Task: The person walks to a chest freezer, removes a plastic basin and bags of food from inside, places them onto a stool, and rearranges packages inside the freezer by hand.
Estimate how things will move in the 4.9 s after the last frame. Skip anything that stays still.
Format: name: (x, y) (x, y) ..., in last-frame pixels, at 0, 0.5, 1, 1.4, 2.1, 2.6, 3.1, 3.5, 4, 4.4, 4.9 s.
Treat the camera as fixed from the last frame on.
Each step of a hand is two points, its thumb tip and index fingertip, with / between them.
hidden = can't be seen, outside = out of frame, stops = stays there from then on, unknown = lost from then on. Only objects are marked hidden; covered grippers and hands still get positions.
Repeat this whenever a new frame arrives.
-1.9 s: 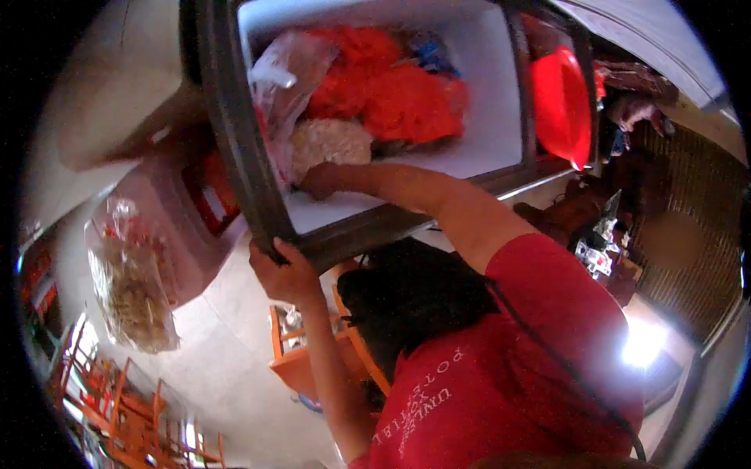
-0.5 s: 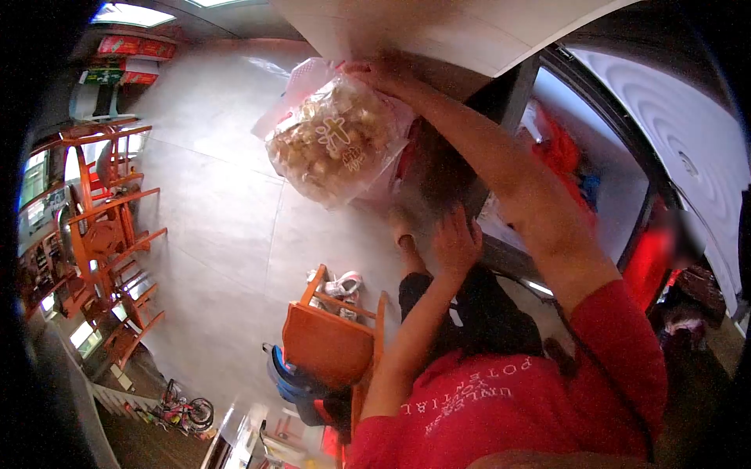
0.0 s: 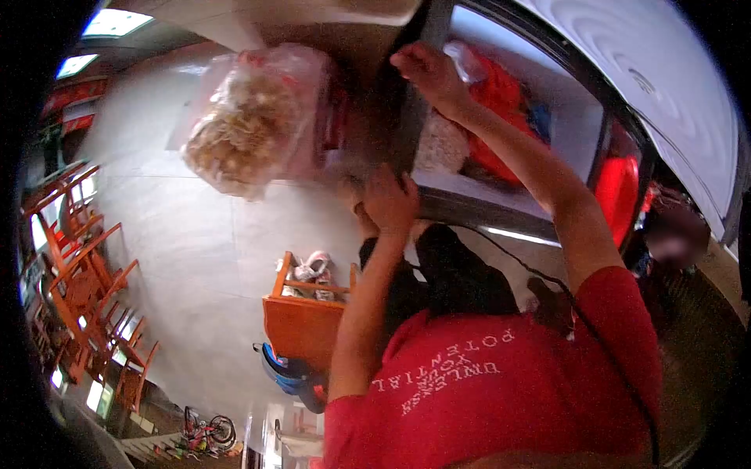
round clear bag of pale dried food: (444, 143) (444, 143) (432, 141) (436, 138) (438, 142) (502, 140) (517, 139) (505, 148) (503, 151) stops
right hand: (396, 62)/(397, 59) (477, 146)/(476, 143) (436, 157)/(434, 151) (433, 158)/(433, 151) (453, 152)/(451, 139) (523, 155)/(527, 143) (537, 144)/(541, 133) (521, 166)/(524, 158) (512, 176)/(511, 166) (501, 179)/(495, 172) (494, 178)/(489, 173)

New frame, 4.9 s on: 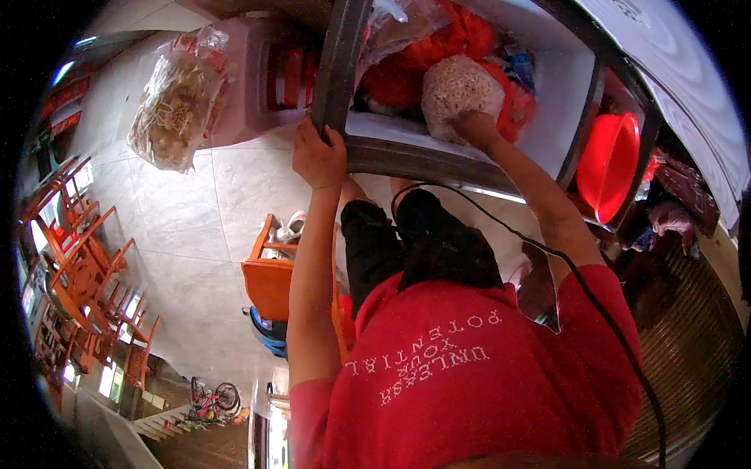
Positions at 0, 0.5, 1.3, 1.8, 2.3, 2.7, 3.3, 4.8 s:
round clear bag of pale dried food: (461, 97) (461, 97) (461, 98) (480, 102) (474, 107) (488, 116) (481, 118) (289, 310)
left hand: (327, 127)/(309, 115) (326, 127)/(307, 116) (326, 127)/(306, 116) (324, 131)/(304, 119) (321, 133)/(302, 122) (320, 133)/(303, 119) (287, 212)/(274, 196) (316, 302)/(316, 297)
right hand: (458, 128)/(453, 122) (466, 137)/(464, 128) (473, 127)/(476, 119) (507, 100)/(510, 99) (519, 121)/(522, 117) (535, 145)/(541, 140) (525, 117)/(528, 109) (290, 328)/(290, 326)

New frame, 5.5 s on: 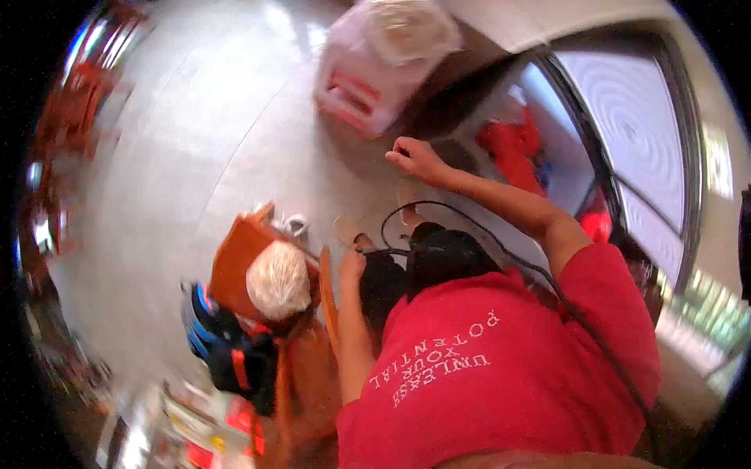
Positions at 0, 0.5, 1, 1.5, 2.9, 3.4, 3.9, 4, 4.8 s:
crumpled translucent bag of food: (508, 106) (508, 106) (505, 104) (549, 137) (265, 306) (275, 296) (279, 300) stops
left hand: (362, 253)/(360, 248) (464, 137)/(449, 122) (477, 135)/(469, 113) (479, 136)/(469, 115) (271, 324)/(276, 319) (295, 308)/(296, 314) (347, 249)/(337, 240) (366, 229)/(358, 218) (407, 244)/(401, 240)
right hand: (391, 159)/(399, 157) (522, 155)/(521, 156) (500, 95)/(505, 92) (565, 132)/(565, 133) (442, 191)/(435, 179) (478, 170)/(482, 167) (528, 177)/(529, 176) (522, 180)/(524, 177) (497, 136)/(499, 130)

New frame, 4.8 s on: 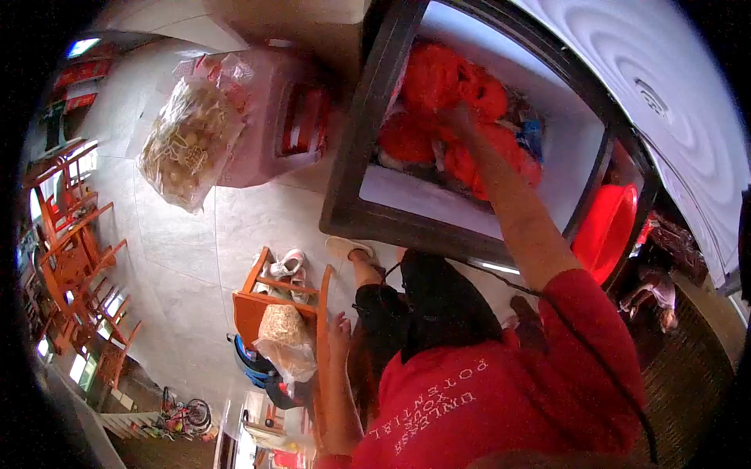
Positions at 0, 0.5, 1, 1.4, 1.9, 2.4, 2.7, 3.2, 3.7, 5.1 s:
large red plastic bag of food: (452, 82) (451, 86) (448, 97) (450, 98) (449, 98) (481, 116) (468, 124) (438, 132) (485, 209) (237, 383)
left hand: (347, 321)/(344, 313) (351, 306)/(349, 293) (353, 306)/(350, 296) (359, 298)/(358, 291) (356, 309)/(350, 292) (348, 300)/(344, 292) (346, 303)/(342, 294) (344, 306)/(340, 296) (305, 292)/(298, 279) (234, 400)/(228, 399)
right hand: (440, 120)/(442, 108) (462, 100)/(470, 89) (461, 128)/(459, 125) (469, 133)/(469, 123) (479, 121)/(487, 112) (531, 128)/(532, 130) (499, 135)/(505, 134) (479, 142)/(482, 128) (598, 228)/(614, 220) (226, 379)/(222, 369)

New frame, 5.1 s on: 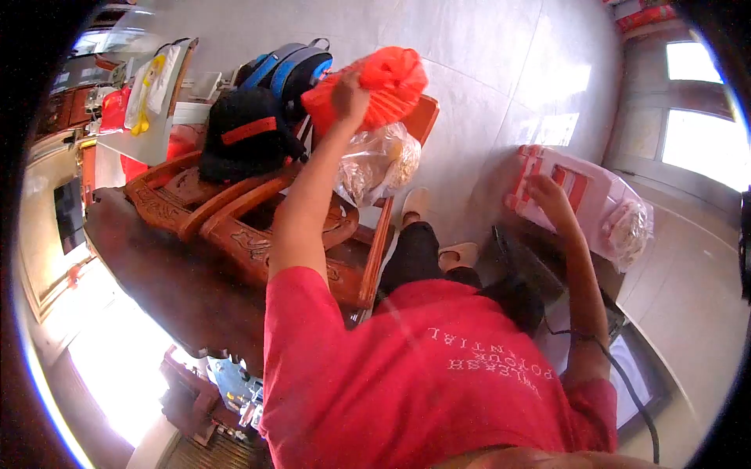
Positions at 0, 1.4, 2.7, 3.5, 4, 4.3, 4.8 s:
large red plastic bag of food: (370, 90) (362, 111) stops
red and white printed sack: hidden hidden (556, 299) (563, 344) (546, 330) (545, 331) (541, 338)
left hand: (362, 83)/(362, 70) (538, 260)/(548, 254) (560, 305)/(582, 300) (563, 307)/(583, 302) (556, 323)/(559, 319) (550, 329)/(551, 325) (550, 331)/(549, 324)
right hand: (528, 189)/(527, 179) (516, 362)/(516, 363) (558, 316)/(559, 315) (562, 371)/(564, 368) (535, 358)/(538, 352) (540, 363)/(539, 360) (537, 371)/(539, 369)

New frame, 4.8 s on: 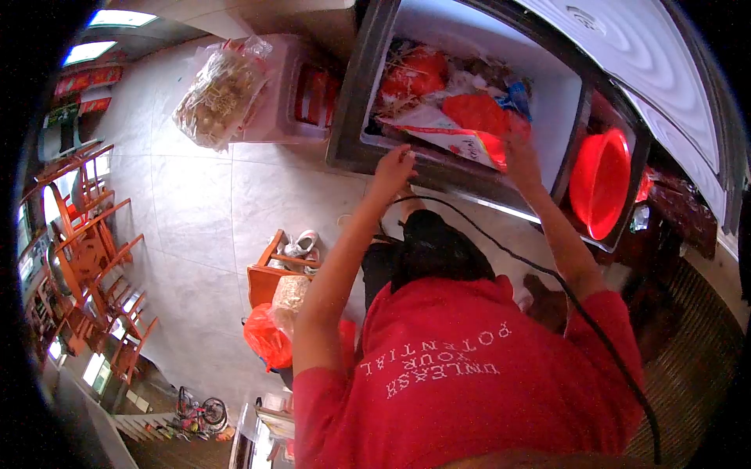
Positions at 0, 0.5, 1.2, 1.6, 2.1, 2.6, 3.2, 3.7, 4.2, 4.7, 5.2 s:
red and white printed sack: (451, 134) (475, 133) (467, 136) (479, 144) (470, 121) (446, 78) (430, 116) (427, 137) (432, 139) (462, 89) (480, 56)
left hand: (412, 156)/(410, 147) (443, 126)/(427, 126) (453, 130)/(445, 125) (473, 142)/(463, 128) (483, 147)/(470, 121) (439, 108)/(441, 107) (429, 108)/(408, 107) (416, 125)/(404, 118) (422, 137)/(406, 123) (463, 109)/(445, 87) (384, 106)/(383, 88)
right hand: (507, 144)/(505, 137) (533, 144)/(533, 139) (529, 181)/(527, 179) (540, 183)/(538, 172) (455, 91)/(469, 86) (497, 119)/(502, 111) (472, 169)/(470, 156) (463, 166)/(459, 151) (430, 125)/(434, 121) (493, 72)/(493, 71) (514, 33)/(517, 33)

